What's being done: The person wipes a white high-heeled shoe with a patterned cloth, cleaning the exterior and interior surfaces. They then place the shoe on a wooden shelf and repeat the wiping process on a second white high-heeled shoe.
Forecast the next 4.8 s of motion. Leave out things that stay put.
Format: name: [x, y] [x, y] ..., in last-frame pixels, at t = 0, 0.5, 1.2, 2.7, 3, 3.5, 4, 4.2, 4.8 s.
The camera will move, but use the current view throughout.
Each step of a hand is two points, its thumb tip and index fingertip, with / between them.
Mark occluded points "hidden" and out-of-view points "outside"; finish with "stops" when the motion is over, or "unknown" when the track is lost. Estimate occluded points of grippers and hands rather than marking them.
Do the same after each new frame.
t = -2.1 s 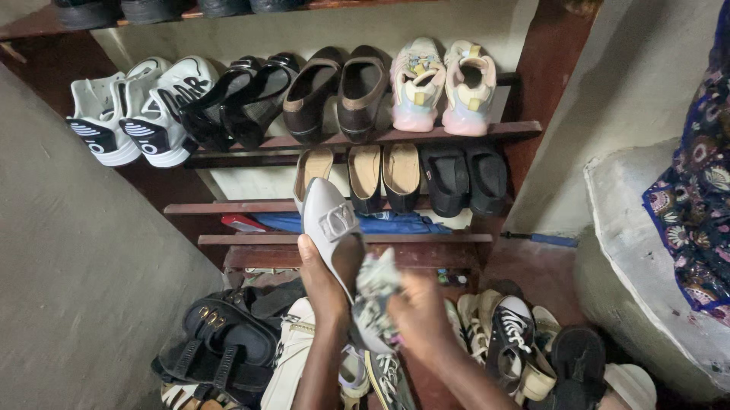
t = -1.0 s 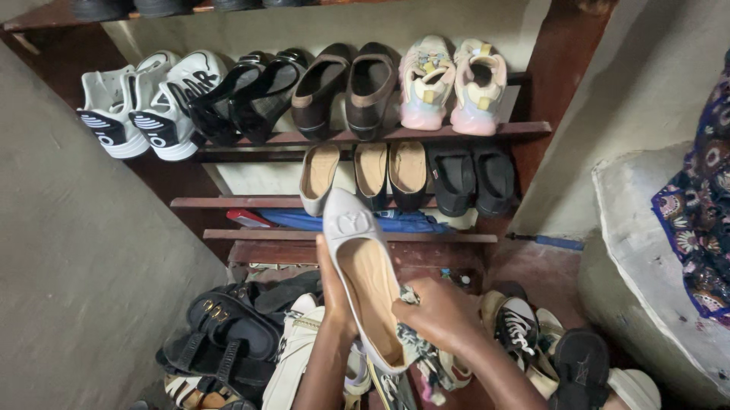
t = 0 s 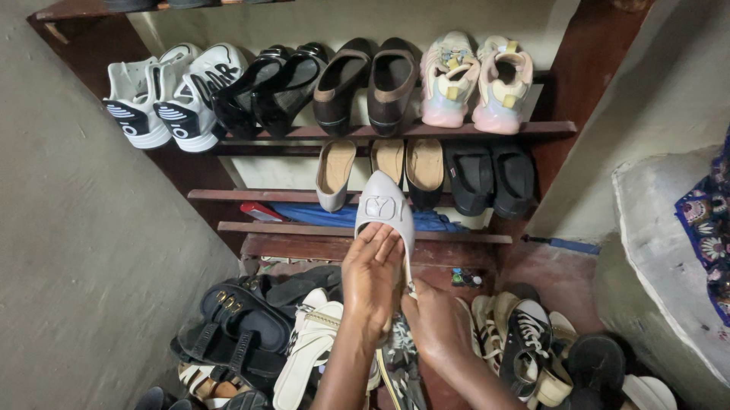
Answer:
pale grey pointed shoe with buckle: [386, 239] [377, 240] [368, 236] [357, 306] [360, 308] [372, 291] [364, 302] [366, 301] [378, 285]
patterned cloth: [403, 330] [412, 333] [426, 303] [439, 249] [440, 252] [479, 244] [445, 263] [435, 264] [449, 252]
left hand: [375, 237]/[380, 225] [361, 230]/[362, 228] [295, 242]/[329, 219] [401, 243]/[432, 247] [406, 248]/[437, 256] [381, 241]/[437, 260] [393, 243]/[441, 248] [393, 243]/[437, 249] [374, 238]/[435, 237]
right hand: [408, 296]/[415, 299] [408, 302]/[410, 289] [424, 296]/[429, 270] [453, 272]/[449, 253] [450, 269]/[445, 255] [485, 250]/[496, 224] [443, 268]/[447, 253] [438, 273]/[444, 258] [439, 263]/[446, 247]

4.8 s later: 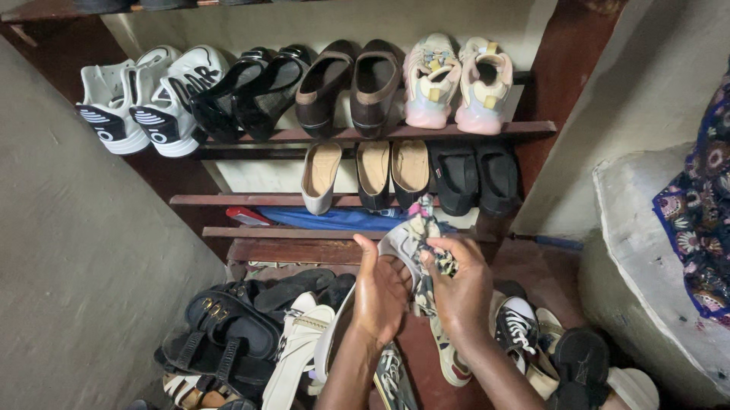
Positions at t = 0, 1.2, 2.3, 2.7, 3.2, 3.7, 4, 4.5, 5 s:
pale grey pointed shoe with buckle: [360, 285] [381, 260] [364, 281] [348, 297] [338, 294] [343, 292] [343, 294] [343, 301] [346, 301]
patterned cloth: [430, 248] [420, 279] [451, 249] [427, 249] [407, 264] [442, 260] [430, 264] [405, 271] [426, 263]
left hand: [354, 238]/[416, 233] [343, 241]/[400, 230] [384, 245]/[408, 241] [423, 265]/[419, 293] [411, 282]/[412, 289] [410, 263]/[407, 287] [408, 281]/[412, 288] [412, 299]/[418, 286] [423, 300]/[428, 293]
right hand: [420, 259]/[426, 243] [414, 267]/[420, 265] [449, 237]/[455, 232] [434, 260]/[426, 237] [436, 279]/[415, 268] [449, 237]/[447, 214] [434, 242]/[435, 225] [439, 279]/[407, 280] [437, 266]/[428, 247]

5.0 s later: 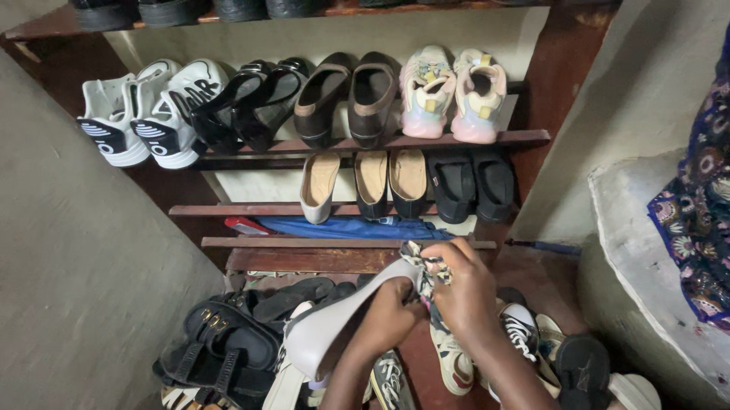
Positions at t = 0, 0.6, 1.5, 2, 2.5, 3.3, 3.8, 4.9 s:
pale grey pointed shoe with buckle: [348, 307] [355, 306] [377, 262] [389, 257] [398, 256] [401, 262] [378, 299] [396, 261]
patterned cloth: [427, 269] [422, 255] [438, 296] [420, 283] [425, 287] [443, 263] [452, 256] [433, 286]
left hand: [425, 306]/[429, 298] [417, 293]/[412, 289] [357, 254]/[371, 238] [357, 255]/[386, 237] [364, 253]/[394, 236] [368, 254]/[419, 253] [394, 260]/[438, 267] [360, 258]/[408, 244]
right hand: [437, 272]/[429, 253] [435, 276]/[419, 244] [430, 284]/[433, 272] [408, 278]/[415, 257] [428, 288]/[424, 266] [441, 265]/[441, 242] [467, 262]/[456, 236] [435, 269]/[437, 254]

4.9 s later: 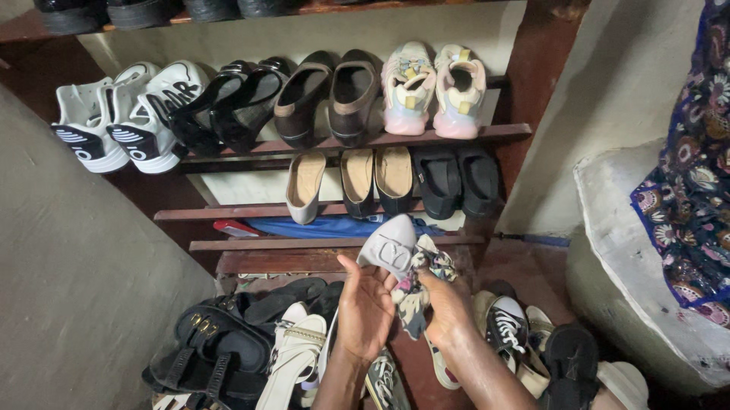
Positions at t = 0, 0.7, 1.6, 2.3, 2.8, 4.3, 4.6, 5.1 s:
pale grey pointed shoe with buckle: [379, 262] [352, 315] [338, 312] [345, 318] [353, 325] [338, 321] [347, 309] [357, 295]
patterned cloth: [419, 285] [427, 267] [402, 263] [409, 257] [389, 275] [391, 260] [429, 245] [435, 257]
left hand: [342, 260]/[391, 244] [404, 317]/[416, 296] [398, 296]/[407, 289] [411, 312]/[405, 290] [412, 314]/[412, 287] [389, 313]/[398, 283] [399, 311]/[403, 273] [409, 312]/[415, 285]
right hand: [420, 268]/[422, 253] [424, 262]/[414, 250] [422, 261]/[414, 234] [404, 270]/[408, 258] [384, 288]/[390, 277] [388, 274]/[387, 258] [416, 250]/[424, 237] [426, 250]/[433, 247]

